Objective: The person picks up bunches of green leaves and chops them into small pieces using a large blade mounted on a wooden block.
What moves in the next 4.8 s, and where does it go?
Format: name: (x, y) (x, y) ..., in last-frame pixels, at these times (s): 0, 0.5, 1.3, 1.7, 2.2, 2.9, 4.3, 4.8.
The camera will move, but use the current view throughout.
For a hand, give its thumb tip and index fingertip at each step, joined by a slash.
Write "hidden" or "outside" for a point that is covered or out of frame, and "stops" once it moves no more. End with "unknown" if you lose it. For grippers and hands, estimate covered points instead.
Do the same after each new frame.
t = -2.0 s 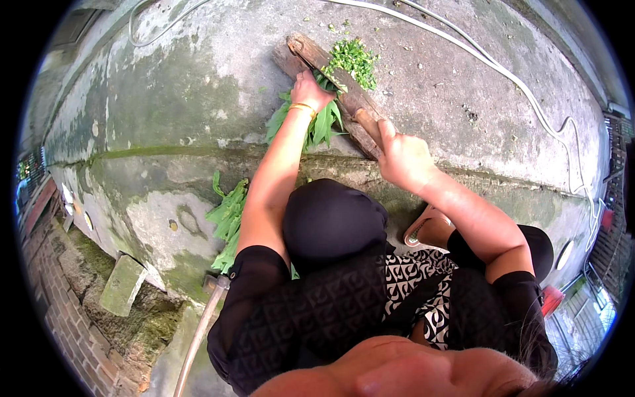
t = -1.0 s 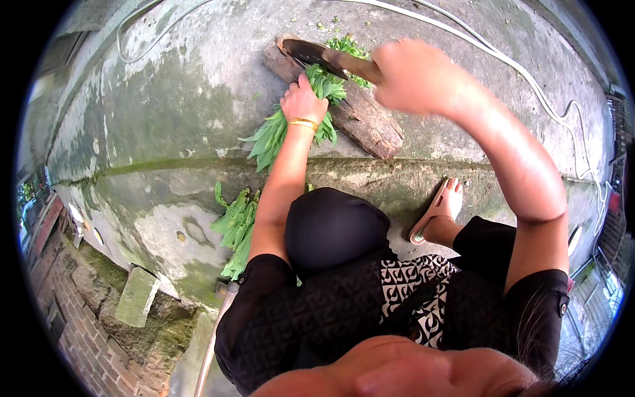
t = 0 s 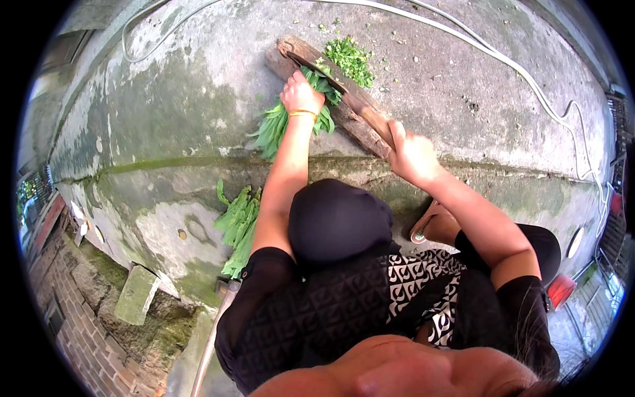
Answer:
large chopping blade with wooden handle: (349, 97) (330, 54) (326, 73) (345, 101) (333, 60) (329, 65) (350, 97) (328, 85)
bunch of green leaves: (302, 111) (306, 103) (298, 111) (307, 103) (313, 102) (313, 99) (315, 96) (306, 93)
left hand: (316, 91)/(300, 77) (321, 88)/(303, 76) (324, 83)/(288, 58) (330, 102)/(295, 75) (328, 94)/(306, 80) (326, 85)/(303, 75) (327, 100)/(306, 75) (323, 87)/(298, 72)
right hand: (395, 145)/(391, 123) (373, 76)/(359, 59) (374, 109)/(369, 85) (387, 152)/(387, 135) (390, 99)/(365, 65) (378, 97)/(347, 56) (392, 146)/(392, 128) (374, 125)/(356, 95)

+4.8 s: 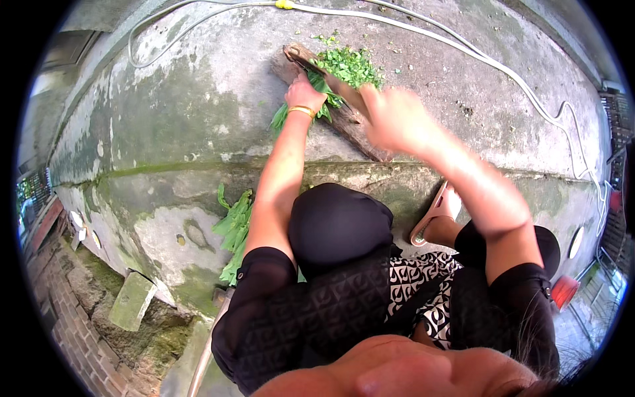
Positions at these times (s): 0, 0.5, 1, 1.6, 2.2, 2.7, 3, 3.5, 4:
large chopping blade with wooden handle: (334, 83) (331, 59) (352, 97) (342, 103) (348, 90) (338, 59) (352, 95) (335, 71) (343, 69)
bunch of green leaves: (311, 97) (321, 95) (319, 97) (308, 100) (323, 94) (331, 94) (322, 92) (321, 94) (332, 95)
left hand: (327, 92)/(304, 77) (330, 90)/(310, 78) (330, 96)/(305, 74) (329, 107)/(294, 73) (330, 96)/(311, 83) (333, 98)/(316, 86) (326, 90)/(309, 82) (328, 86)/(310, 81) (336, 95)/(313, 81)
right hand: (377, 120)/(360, 94) (373, 82)/(347, 55) (395, 144)/(390, 127) (384, 153)/(384, 134) (391, 139)/(389, 123) (377, 78)/(375, 68) (392, 142)/(388, 120) (371, 106)/(374, 88) (396, 108)/(388, 89)

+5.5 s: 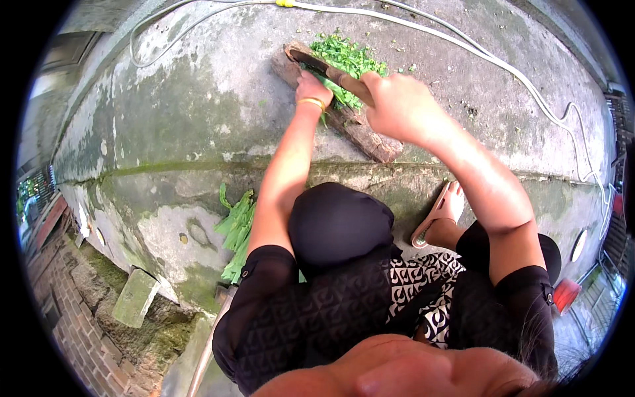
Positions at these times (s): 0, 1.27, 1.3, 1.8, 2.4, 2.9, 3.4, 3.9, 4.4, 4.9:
large chopping blade with wooden handle: (333, 74) (342, 78) (339, 75) (355, 105) (352, 105) (347, 104) (336, 72) (354, 101) (342, 91) (353, 84)
left hand: (329, 87)/(308, 78) (336, 98)/(317, 89) (336, 96)/(317, 87) (333, 95)/(316, 84) (331, 93)/(316, 85) (332, 91)/(311, 81) (327, 95)/(310, 83) (328, 97)/(310, 80) (331, 89)/(323, 83) (339, 97)/(331, 89)
right hand: (381, 110)/(376, 91) (392, 122)/(391, 106) (388, 122)/(387, 105) (392, 150)/(392, 136) (396, 154)/(395, 140) (388, 151)/(387, 130) (389, 111)/(383, 96) (392, 154)/(391, 132) (397, 139)/(393, 119) (405, 130)/(402, 113)

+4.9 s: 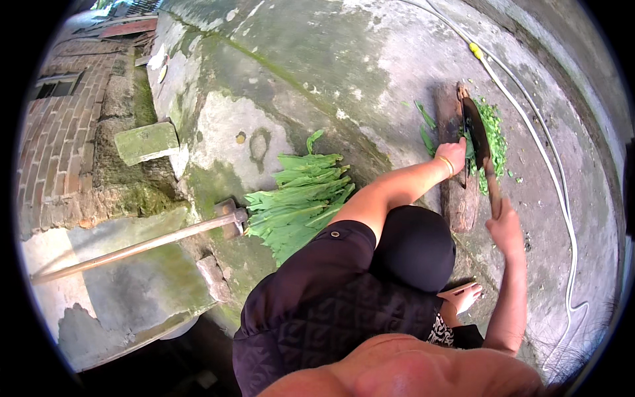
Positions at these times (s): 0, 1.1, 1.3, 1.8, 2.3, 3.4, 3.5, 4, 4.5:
large chopping blade with wooden handle: (485, 157) (471, 170) (471, 167) (466, 169) (469, 171) (472, 168) (470, 169) stops
bunch of green leaves: (466, 149) (454, 143) (453, 144) hidden hidden hidden hidden hidden hidden
loose green leaf: hidden hidden hidden hidden (364, 223) (347, 219) (331, 210) (380, 160) (385, 143)
left hand: (459, 154)/(457, 143) (454, 142)/(452, 136) (448, 137)/(445, 133) (466, 121)/(467, 97) (347, 208)/(343, 189) (346, 222)/(346, 220) (332, 221)/(333, 218) (414, 159)/(417, 148) (411, 141)/(415, 138)
right hand: (490, 218)/(498, 205) (463, 224)/(473, 216) (464, 226)/(474, 218) (457, 226)/(468, 218) (457, 224)/(469, 215) (458, 222)/(469, 215) (459, 224)/(468, 215) (458, 226)/(470, 218) (458, 228)/(468, 222)

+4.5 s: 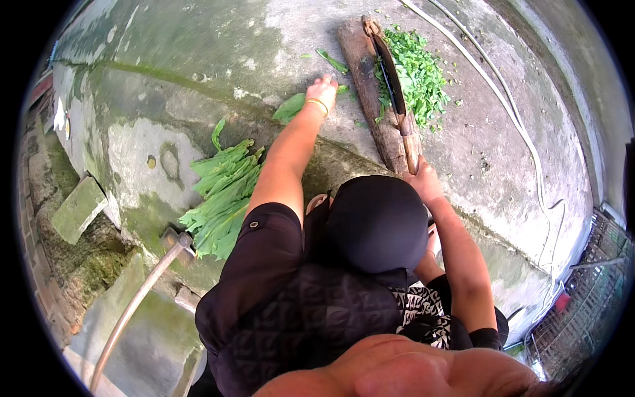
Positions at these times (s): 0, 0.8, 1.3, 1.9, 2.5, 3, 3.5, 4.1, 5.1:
bunch of long green leaves: (224, 220) (224, 220) (224, 220) (224, 220) (224, 220) (224, 220) (242, 239) (247, 239) (260, 260)
loose green leaf: (298, 104) (327, 120) (248, 203) hidden hidden hidden hidden hidden hidden
left hand: (327, 92)/(330, 87) (322, 125)/(319, 110) (250, 209)/(244, 196) (253, 211)/(243, 200) (260, 205)/(252, 199) (255, 206)/(249, 199) (255, 196)/(249, 193) (296, 210)/(261, 186) (300, 223)/(281, 209)
right hand: (406, 171)/(415, 161) (405, 170)/(412, 160) (400, 165)/(405, 162) (402, 165)/(406, 161) (402, 166)/(405, 162) (402, 167)/(406, 161) (402, 166)/(406, 162) (403, 166)/(408, 161) (405, 161)/(414, 140)

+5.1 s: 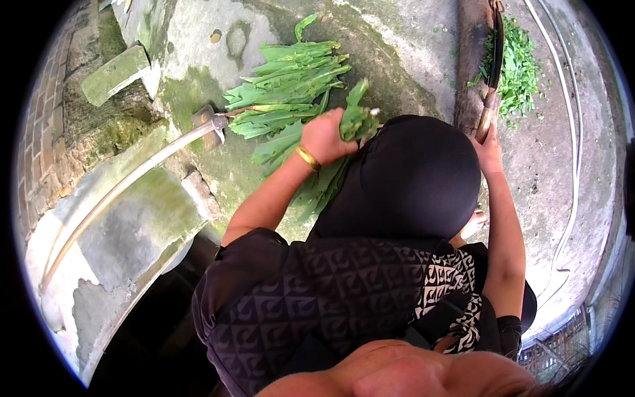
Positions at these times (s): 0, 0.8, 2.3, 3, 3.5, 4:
large chopping blade with wooden handle: (493, 87) (540, 95) (540, 95) (529, 94) (540, 94) (576, 94)
bunch of long green leaves: (322, 144) (465, 118) (409, 60) (417, 52) (421, 58) (429, 53)
left hand: (356, 142)/(342, 120) (470, 125)/(488, 76) (456, 75)/(474, 44) (454, 77)/(478, 53) (461, 72)/(476, 49) (469, 64)/(478, 40)
right hand: (475, 136)/(490, 122) (501, 90)/(480, 72) (488, 122)/(514, 103) (486, 147)/(499, 138) (495, 147)/(507, 132) (519, 141)/(532, 119)

